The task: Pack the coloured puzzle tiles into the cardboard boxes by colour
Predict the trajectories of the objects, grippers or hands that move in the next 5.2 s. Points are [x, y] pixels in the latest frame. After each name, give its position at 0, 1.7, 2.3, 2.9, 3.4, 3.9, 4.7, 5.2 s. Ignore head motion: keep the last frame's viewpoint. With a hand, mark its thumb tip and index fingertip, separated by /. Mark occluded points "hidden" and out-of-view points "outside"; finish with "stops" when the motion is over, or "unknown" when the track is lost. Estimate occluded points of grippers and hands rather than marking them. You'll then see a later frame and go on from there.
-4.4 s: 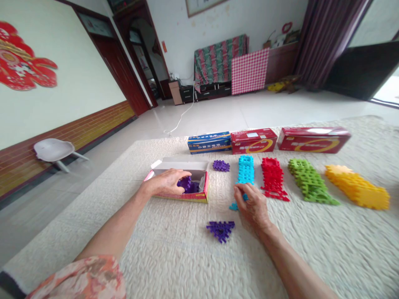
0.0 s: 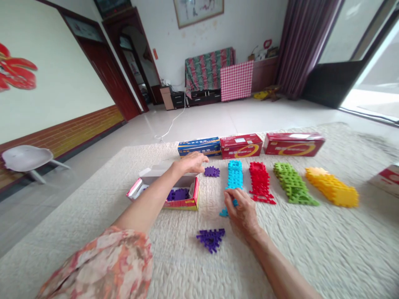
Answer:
purple square puzzle tile: [212, 171] [164, 193] hidden hidden hidden hidden hidden hidden
purple open square puzzle tile: hidden [214, 172] [214, 172] [215, 164] [178, 188] [179, 193] stops
purple triangular puzzle tile: [211, 238] [211, 238] [211, 238] [211, 238] [211, 238] [211, 238] [212, 233] [191, 221]
left hand: [205, 170]/[211, 165] [158, 198]/[169, 187] [211, 171]/[218, 167] [210, 169]/[213, 168] [173, 195]/[177, 193] [176, 195]/[183, 188] [206, 245]/[216, 242] [187, 224]/[195, 220]
right hand: [227, 194]/[224, 195] [225, 195]/[224, 195] [226, 195]/[224, 196] [227, 194]/[225, 196] [231, 197]/[230, 197] [229, 210]/[227, 209] [234, 220]/[230, 218] [234, 219]/[231, 216]

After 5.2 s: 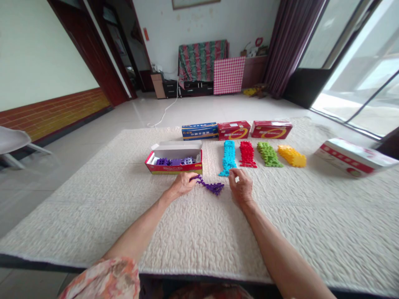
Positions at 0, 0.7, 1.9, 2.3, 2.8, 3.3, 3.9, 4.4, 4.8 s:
purple triangular puzzle tile: [199, 179] [193, 179] [173, 162] [164, 160] stops
purple triangular puzzle tile: [215, 188] [215, 188] [215, 188] [215, 188] [215, 188] [216, 187] [195, 180] [190, 178] [173, 161]
purple triangular puzzle tile: [215, 189] [215, 189] [215, 189] [215, 189] [215, 189] [216, 189] [195, 189] [194, 194] [194, 194]
left hand: [197, 180]/[202, 179] [190, 180]/[192, 175] [170, 167]/[175, 160] [157, 161]/[163, 156] [179, 164]/[183, 162] [210, 189]/[216, 188] [194, 185]/[191, 190] [184, 180]/[186, 183] [173, 156]/[174, 159]
right hand: [231, 173]/[229, 173] [238, 172]/[236, 171] [220, 175]/[217, 174] [220, 175]/[218, 174] [224, 173]/[219, 171] stops

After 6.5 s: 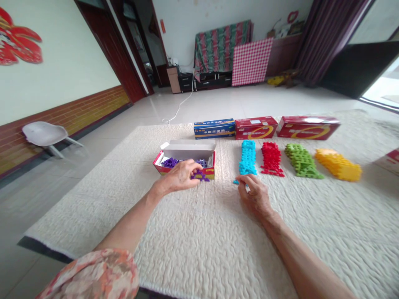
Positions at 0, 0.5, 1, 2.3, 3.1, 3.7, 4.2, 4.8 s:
red and yellow-green cardboard box: [186, 164] [186, 164] [186, 164] [196, 170] stops
purple triangular puzzle tile: [199, 175] [198, 160] [201, 161] [211, 170] [211, 170] [211, 170] hidden hidden
left hand: [196, 179]/[202, 172] [193, 163]/[199, 155] [198, 164]/[202, 158] [170, 150]/[169, 159] [173, 150]/[176, 144] [172, 156]/[173, 151] unknown
right hand: [241, 183]/[236, 181] [241, 183]/[236, 181] [241, 183]/[235, 181] [226, 169]/[232, 159] [232, 148]/[226, 149] [226, 158]/[227, 153] [231, 151]/[226, 155] [232, 156]/[225, 152]

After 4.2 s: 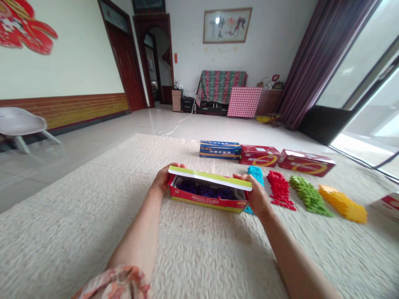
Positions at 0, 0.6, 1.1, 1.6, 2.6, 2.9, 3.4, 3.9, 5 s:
red and yellow-green cardboard box: [208, 189] [209, 189] [208, 190] [211, 191] [210, 191] [210, 191] [201, 185] [201, 182] [179, 163]
right hand: [248, 175]/[241, 178] [252, 181]/[240, 175] [241, 190]/[238, 181] [241, 192]/[238, 183] [244, 192]/[239, 186] [243, 191]/[238, 187] [232, 194]/[237, 181] [227, 195]/[230, 183] [208, 182]/[204, 174]

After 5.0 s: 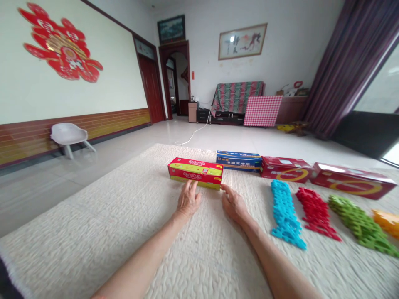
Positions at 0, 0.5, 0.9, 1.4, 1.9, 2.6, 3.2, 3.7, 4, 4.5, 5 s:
red and yellow-green cardboard box: [195, 173] [193, 167] [191, 161] [193, 158] stops
blue cardboard box: [239, 162] [239, 162] [239, 162] [239, 162] [239, 162] [239, 161] [241, 179] [236, 198] stops
left hand: [198, 193]/[199, 182] [198, 186]/[193, 172] [196, 178]/[191, 167] [199, 172]/[194, 162] [198, 172]/[198, 171] [229, 160]/[230, 161] [225, 176]/[227, 178] [215, 189]/[218, 183] [213, 191]/[220, 179] [208, 189]/[218, 174] [207, 189]/[211, 166]
right hand: [225, 196]/[221, 186] [218, 188]/[215, 179] [215, 180]/[213, 173] [214, 176]/[213, 168] [223, 194]/[219, 189] [238, 196]/[233, 184] [251, 187]/[246, 176] [260, 199]/[254, 191] [263, 202]/[254, 190] [262, 201]/[254, 193] [264, 191]/[260, 195]

